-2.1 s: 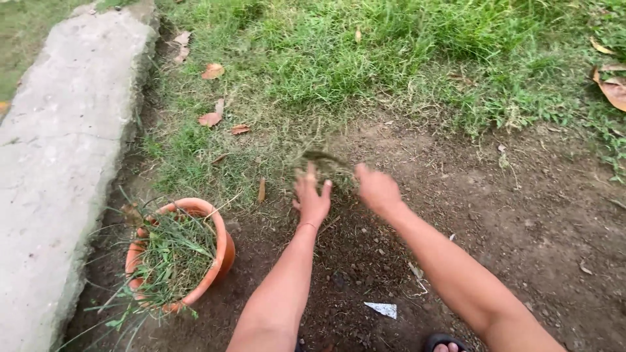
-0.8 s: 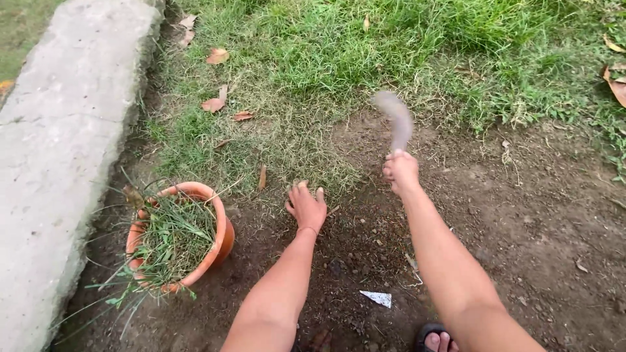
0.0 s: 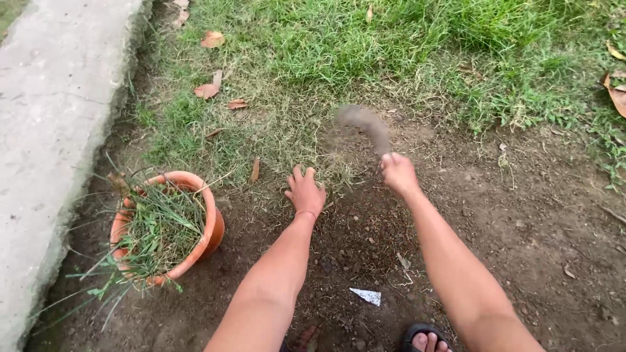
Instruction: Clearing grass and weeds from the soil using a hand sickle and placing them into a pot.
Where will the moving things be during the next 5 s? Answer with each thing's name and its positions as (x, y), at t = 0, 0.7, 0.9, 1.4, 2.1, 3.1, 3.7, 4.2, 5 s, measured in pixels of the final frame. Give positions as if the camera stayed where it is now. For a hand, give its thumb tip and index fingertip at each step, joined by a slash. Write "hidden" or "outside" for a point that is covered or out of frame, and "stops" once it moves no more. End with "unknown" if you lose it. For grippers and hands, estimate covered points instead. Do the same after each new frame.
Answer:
curved metal hand sickle: (375, 130) (349, 157) (370, 127) (388, 111) (333, 151) (343, 147) (349, 135) (350, 146) (365, 156)
bunch of cut grass and weeds: (325, 168) (320, 170) (321, 169) (323, 171) (319, 170) (321, 169) (315, 166) (317, 170) (305, 174)
left hand: (325, 186)/(314, 173) (325, 187)/(315, 177) (323, 188)/(315, 178) (323, 188)/(316, 178) (321, 191)/(315, 178) (323, 188)/(315, 177) (322, 191)/(313, 182) (321, 189)/(307, 179) (319, 183)/(299, 142)
right hand: (381, 160)/(381, 166) (361, 181)/(363, 186) (374, 162)/(372, 169) (372, 150)/(370, 157) (343, 175)/(345, 182) (352, 171)/(358, 175) (358, 160)/(361, 168) (365, 164)/(370, 170) (297, 159)/(297, 151)

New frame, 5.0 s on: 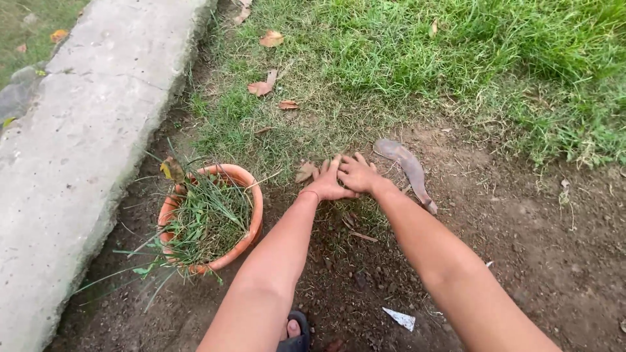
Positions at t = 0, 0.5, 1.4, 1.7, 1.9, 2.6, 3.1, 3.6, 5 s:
bunch of cut grass and weeds: (342, 188) (346, 218) (355, 213) (346, 196) (322, 190) (203, 205) (188, 229) (212, 232) (207, 231)
left hand: (357, 199)/(340, 154) (359, 240)/(343, 187) (347, 177)/(342, 178) (332, 160)/(333, 158) (308, 150)/(309, 146) (179, 157)/(189, 147) (157, 177)/(167, 171) (192, 187)/(185, 190) (227, 155)/(220, 171)
right hand: (336, 170)/(336, 162) (340, 210)/(340, 188) (361, 173)/(358, 174) (346, 155)/(345, 154) (322, 142)/(319, 142) (197, 140)/(196, 143) (169, 168)/(171, 169) (204, 213)/(203, 187) (221, 215)/(218, 203)

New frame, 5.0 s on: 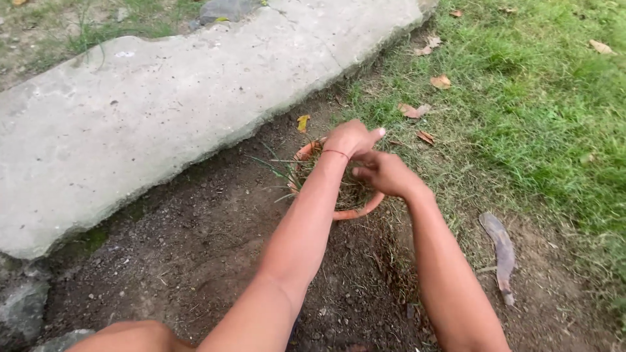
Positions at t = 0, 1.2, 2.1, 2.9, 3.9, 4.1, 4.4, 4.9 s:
curved metal hand sickle: (503, 251) (504, 252) (460, 240) (519, 239) (454, 246) (479, 239) (456, 247) (469, 247)
small pile of grass clippings: hidden (448, 215) (437, 219) (447, 222) (433, 218) (441, 221) (433, 234) (436, 243)
left hand: (386, 136)/(361, 145) (421, 265)/(412, 226) (435, 236)/(413, 205) (431, 235)/(408, 206) (441, 239)/(415, 201) (445, 239)/(419, 199) (446, 236)/(421, 197) (451, 232)/(424, 192)
right hand: (355, 174)/(354, 165) (490, 277)/(491, 279) (463, 268)/(464, 277) (477, 260)/(471, 264) (459, 268)/(455, 279) (479, 266)/(475, 274) (456, 268)/(453, 282) (469, 274)/(467, 285)

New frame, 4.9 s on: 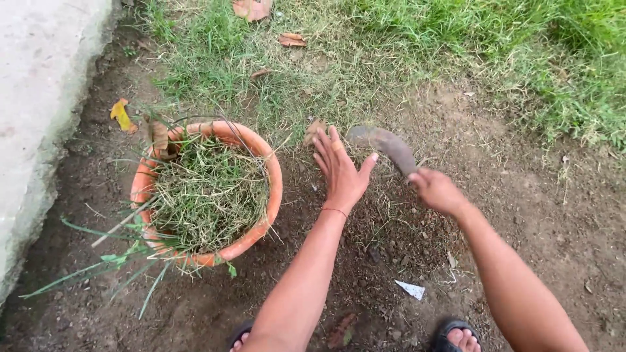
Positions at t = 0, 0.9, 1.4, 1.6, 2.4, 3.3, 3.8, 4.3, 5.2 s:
curved metal hand sickle: (396, 150) (377, 177) (371, 160) (450, 102) (374, 127) (422, 96) (374, 132) (377, 146) (382, 130)
small pile of grass clippings: (367, 171) (360, 191) (368, 197) (375, 201) (371, 195) (369, 205) stops
left hand: (376, 156)/(328, 126) (374, 153)/(328, 124) (358, 154)/(313, 130) (353, 156)/(313, 131) (339, 158)/(300, 135) (333, 160)/(299, 135) (335, 162)/(290, 136) (341, 169)/(303, 138) (329, 163)/(302, 143)
right hand: (409, 178)/(410, 188) (390, 187)/(396, 197) (390, 172)/(392, 179) (421, 142)/(414, 150) (390, 152)/(393, 161) (404, 144)/(400, 148) (398, 163)/(398, 170) (401, 163)/(402, 173) (395, 160)/(397, 166)

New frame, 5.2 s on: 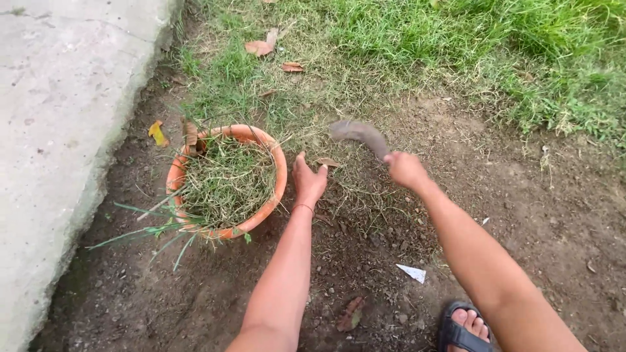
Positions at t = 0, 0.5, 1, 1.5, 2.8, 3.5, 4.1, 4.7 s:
curved metal hand sickle: (371, 138) (372, 119) (394, 99) (349, 124) (336, 172) (379, 176) (425, 121) (377, 156)
small pile of grass clippings: (356, 186) (356, 186) (356, 186) (356, 186) (343, 195) (356, 189) (354, 185) (358, 181)
left hand: (324, 167)/(301, 152) (316, 164)/(295, 153) (303, 165)/(302, 166) (303, 164)/(304, 165) (323, 177)/(284, 164) (368, 210)/(337, 168) (366, 208)/(332, 166) (359, 201)/(328, 166)
right hand: (384, 163)/(387, 169) (380, 147)/(378, 157) (385, 137)/(384, 146) (360, 147)/(358, 155) (356, 172)/(358, 177) (399, 191)/(401, 198) (416, 156)/(411, 160) (396, 172)/(396, 177)

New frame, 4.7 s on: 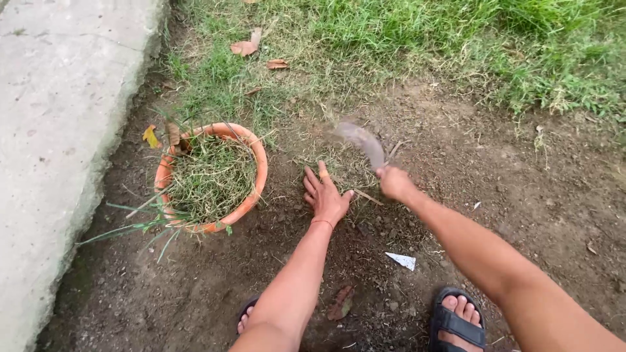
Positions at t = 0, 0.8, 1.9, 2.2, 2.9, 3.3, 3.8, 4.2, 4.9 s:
curved metal hand sickle: (371, 147) (351, 169) (406, 127) (373, 139) (371, 172) (362, 194) (342, 160) (344, 177) (390, 122)
small pile of grass clippings: (338, 173) (335, 180) (340, 178) (339, 176) (343, 181) (336, 186) (344, 187) (356, 200) (356, 192)
left hand: (352, 193)/(318, 160) (347, 189)/(312, 160) (352, 189)/(321, 162) (351, 191)/(322, 162) (355, 194)/(316, 160) (353, 190)/(320, 168) (354, 190)/(336, 172) (340, 191)/(299, 178) (332, 184)/(297, 172)
right hand: (391, 162)/(392, 166) (370, 181)/(374, 185) (398, 162)/(397, 168) (397, 161)/(397, 164) (393, 186)/(394, 194) (378, 207)/(382, 212) (374, 151)/(376, 159) (369, 172)/(372, 178) (404, 145)/(415, 144)

